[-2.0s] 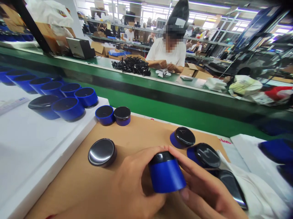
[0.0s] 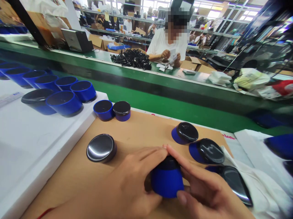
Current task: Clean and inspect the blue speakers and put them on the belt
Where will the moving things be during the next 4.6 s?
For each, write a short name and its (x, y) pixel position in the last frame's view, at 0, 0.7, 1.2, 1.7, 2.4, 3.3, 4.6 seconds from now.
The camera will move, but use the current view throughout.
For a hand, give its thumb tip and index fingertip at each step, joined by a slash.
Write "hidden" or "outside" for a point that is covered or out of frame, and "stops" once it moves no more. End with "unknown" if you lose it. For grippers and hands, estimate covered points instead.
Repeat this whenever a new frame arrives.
left hand: (160, 185)/(174, 169) (158, 185)/(173, 163) (158, 186)/(177, 163) (157, 187)/(173, 166) (157, 184)/(176, 163) (157, 185)/(172, 166) (163, 188)/(176, 151)
right hand: (175, 185)/(168, 149) (176, 180)/(167, 148) (174, 179)/(168, 147) (171, 183)/(166, 148) (170, 181)/(165, 148) (172, 183)/(169, 148) (196, 175)/(179, 149)

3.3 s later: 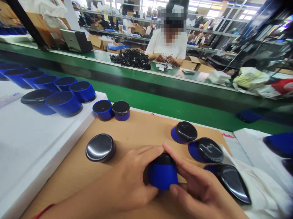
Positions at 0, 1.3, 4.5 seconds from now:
blue speaker with black cap: (163, 172) (167, 172) (118, 166)
white cleaning cloth: (265, 187) (265, 187) (156, 215)
left hand: (156, 183)/(171, 165) (162, 187)/(175, 150) (5, 151)/outside
right hand: (170, 182)/(168, 147) (194, 173)/(178, 148) (188, 183)/(171, 162)

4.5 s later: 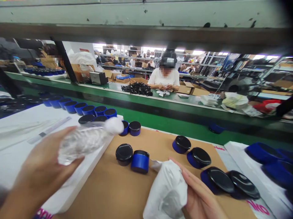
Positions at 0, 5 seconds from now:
blue speaker with black cap: (140, 161) (183, 202)
white cleaning cloth: (166, 190) (196, 207)
left hand: (84, 148)/(83, 130) (176, 195)/(178, 182)
right hand: (182, 167)/(172, 158) (190, 212)/outside

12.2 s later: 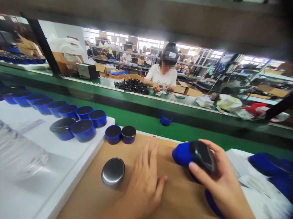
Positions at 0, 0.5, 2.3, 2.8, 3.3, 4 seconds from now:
blue speaker with black cap: (193, 156) (175, 123) (168, 124) stops
blue speaker with black cap: (167, 119) (167, 119) hidden hidden hidden (183, 130)
left hand: (160, 175)/(158, 145) (157, 181)/(161, 151) unknown
right hand: (190, 155)/(197, 141) (169, 121)/(172, 115) unknown

